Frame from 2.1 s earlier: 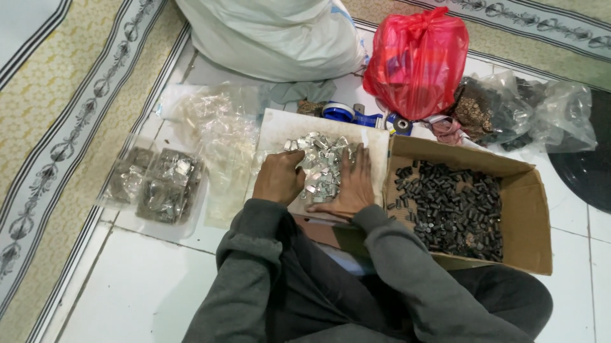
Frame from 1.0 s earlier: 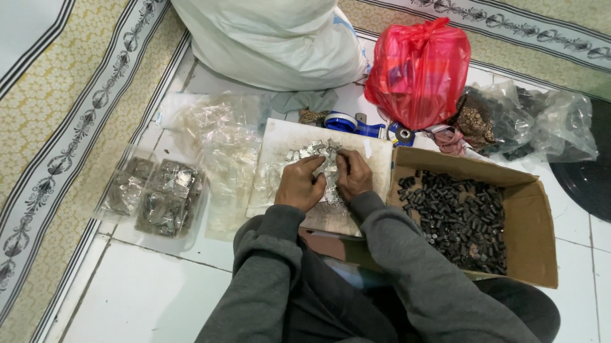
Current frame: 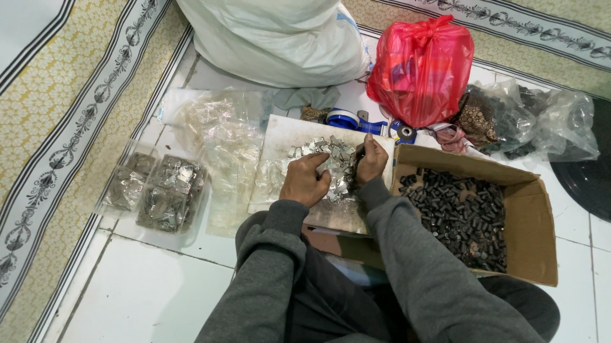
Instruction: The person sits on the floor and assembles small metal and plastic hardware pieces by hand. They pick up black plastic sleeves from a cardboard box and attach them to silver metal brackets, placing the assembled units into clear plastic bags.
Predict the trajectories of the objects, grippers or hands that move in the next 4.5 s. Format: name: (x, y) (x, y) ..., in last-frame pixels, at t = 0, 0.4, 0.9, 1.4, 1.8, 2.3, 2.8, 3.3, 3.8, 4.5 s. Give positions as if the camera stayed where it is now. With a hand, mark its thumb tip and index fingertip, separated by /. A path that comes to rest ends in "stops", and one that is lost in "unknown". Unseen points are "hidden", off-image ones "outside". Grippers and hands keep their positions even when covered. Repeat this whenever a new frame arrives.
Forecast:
small clear plastic bag: (274, 176) (274, 177) (275, 176) (276, 177) (276, 177) (277, 177) (278, 176) (278, 176) (299, 169) (305, 169)
handful of silver metal brackets: (361, 159) (367, 153) (356, 146) (343, 156) (341, 159) (339, 159) (338, 163) hidden hidden hidden
left hand: (325, 172)/(329, 158) (326, 172)/(330, 157) (326, 172)/(328, 154) (331, 176)/(330, 151) (331, 177)/(330, 152) (331, 177)/(331, 154) (330, 178)/(331, 157) (329, 177)/(329, 154) (281, 155)/(288, 148) (292, 162)/(293, 145)
right hand: (371, 133)/(358, 154) (384, 132)/(366, 142) (367, 120)/(360, 135) (345, 139)/(349, 148) (346, 142)/(348, 148) (343, 147)/(342, 144) (349, 149)/(339, 146) (341, 163)/(341, 141) (313, 144)/(315, 143) (341, 130)/(342, 132)

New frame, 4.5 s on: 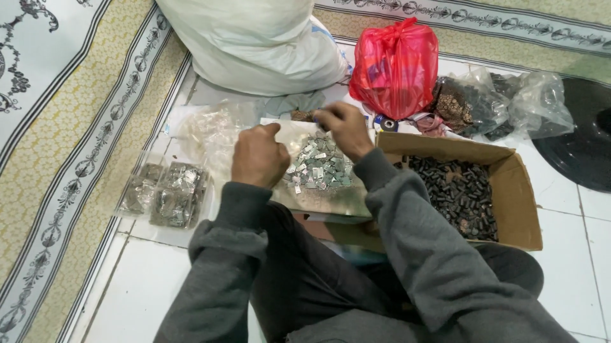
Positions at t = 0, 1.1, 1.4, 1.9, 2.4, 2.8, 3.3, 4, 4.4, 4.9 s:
small clear plastic bag: (288, 152) (276, 163) stops
handful of silver metal brackets: hidden hidden hidden hidden hidden (350, 141) (361, 131) (346, 116) (341, 118) (337, 124)
left hand: (276, 146)/(277, 133) (324, 152)/(325, 130) (323, 151)/(324, 131) (323, 150)/(324, 129) (325, 152)/(328, 133) (325, 151)/(327, 131) (322, 150)/(327, 127) (329, 147)/(327, 122) stops
right hand: (313, 114)/(316, 116) (319, 149)/(323, 139) (322, 151)/(325, 147) (323, 138)/(330, 145) (339, 129)/(335, 141) (348, 117)/(344, 135) (361, 111)/(361, 127) (349, 80)/(348, 103) (336, 92)/(340, 105) (330, 99)/(335, 103)

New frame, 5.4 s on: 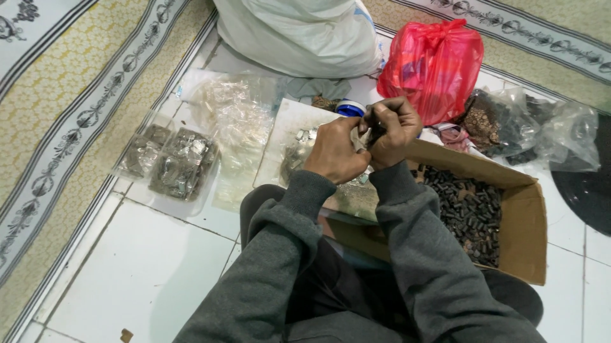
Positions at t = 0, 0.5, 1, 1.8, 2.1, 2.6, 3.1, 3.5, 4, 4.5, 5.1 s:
left hand: (361, 153)/(364, 131) (359, 153)/(361, 124) (355, 152)/(359, 123) (342, 136)/(345, 116) (342, 140)/(346, 118) (350, 139)/(356, 120) (351, 145)/(355, 124) (352, 143)/(357, 123) stops
right hand: (378, 102)/(376, 108) (388, 117)/(378, 106) (401, 125)/(377, 107) (379, 119)/(380, 113) (339, 183)/(365, 143) (335, 165)/(353, 136) (346, 184)/(361, 163) (340, 151)/(351, 138) (348, 145)/(355, 139) (359, 150)/(366, 148) (365, 132)/(368, 144)

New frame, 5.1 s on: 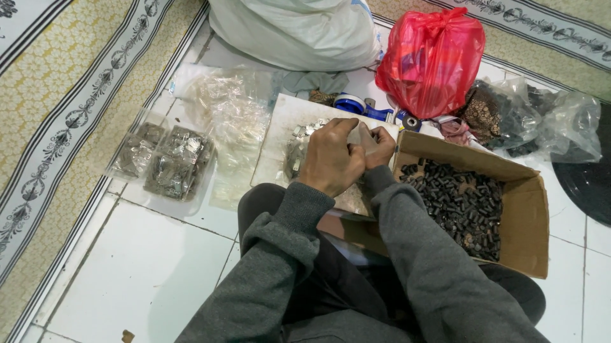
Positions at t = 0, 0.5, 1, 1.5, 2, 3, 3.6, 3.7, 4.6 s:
small clear plastic bag: (299, 156) (298, 156) (298, 156) (300, 155) (302, 158) (301, 158) (301, 157) (301, 156) (293, 131)
handful of silver metal brackets: hidden (379, 143) (376, 147) (421, 122) (385, 132) (388, 138) (376, 141) hidden hidden
left hand: (349, 145)/(357, 124) (349, 145)/(356, 124) (353, 148)/(360, 126) (357, 150)/(363, 125) (365, 154)/(367, 127) (364, 157)/(366, 129) (361, 151)/(364, 124) (360, 153)/(363, 125) (280, 88)/(278, 97)
right hand: (363, 127)/(366, 139) (385, 120)/(380, 135) (375, 120)/(373, 133) (440, 83)/(425, 107) (384, 99)/(394, 124) (398, 116)/(398, 119) (404, 132)/(394, 115) (405, 135)/(395, 112) (315, 85)/(315, 104)

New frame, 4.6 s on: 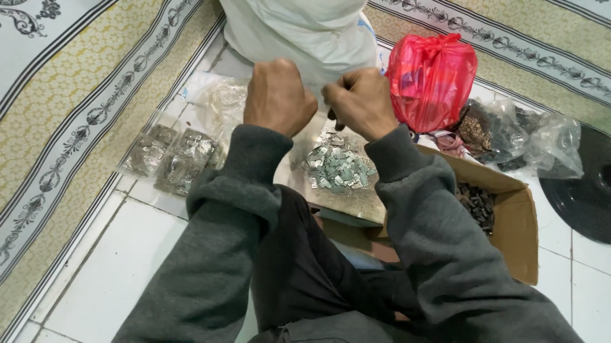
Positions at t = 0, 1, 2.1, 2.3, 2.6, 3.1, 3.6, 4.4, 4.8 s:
small clear plastic bag: (307, 133) (329, 123) (344, 129) (344, 130) (344, 132) (343, 129) (345, 129) (302, 139) (306, 142)
handful of silver metal brackets: hidden (332, 160) (342, 159) (345, 156) (349, 150) (355, 147) (365, 148) (407, 121) (385, 116)
left hand: (297, 94)/(296, 102) (314, 120)/(319, 99) (332, 127)/(338, 105) (333, 131)/(338, 108) (333, 133)/(334, 104) (333, 135)/(337, 106) (333, 135)/(337, 107) (345, 135)/(351, 105) (353, 138)/(353, 111)
right hand: (330, 92)/(329, 109) (315, 165)/(327, 152) (339, 146)/(338, 147) (346, 139)/(341, 142) (342, 135)/(341, 141) (353, 134)/(350, 137) (361, 123)/(359, 140) (405, 96)/(408, 116) (388, 83)/(389, 106)

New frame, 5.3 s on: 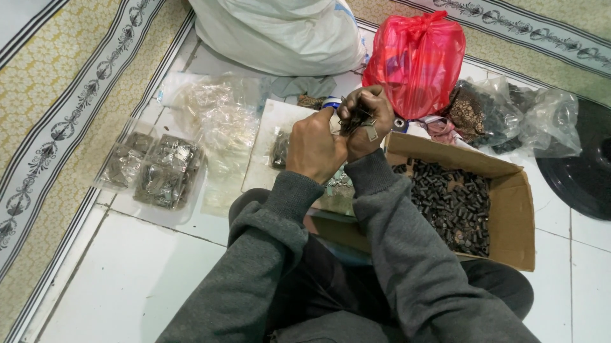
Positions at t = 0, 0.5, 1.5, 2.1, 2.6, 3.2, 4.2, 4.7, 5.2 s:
small clear plastic bag: (283, 150) (283, 150) (283, 151) (283, 150) (282, 149) (281, 149) (280, 149) (278, 151) (305, 129)
handful of silver metal brackets: (357, 120) (354, 122) (349, 124) (344, 118) (346, 112) hidden hidden hidden hidden
left hand: (335, 138)/(333, 114) (331, 136)/(333, 115) (331, 134)/(334, 109) (330, 134)/(333, 110) (330, 134)/(331, 111) (328, 131)/(331, 108) (327, 132)/(330, 108) (323, 136)/(326, 110) (306, 121)/(311, 98)
right hand: (363, 90)/(363, 98) (364, 91)/(362, 96) (349, 97)/(344, 102) (331, 90)/(339, 97) (343, 82)/(339, 94) (395, 75)/(366, 94) (359, 92)/(343, 115) (337, 129)/(331, 117) (313, 128)/(314, 111)

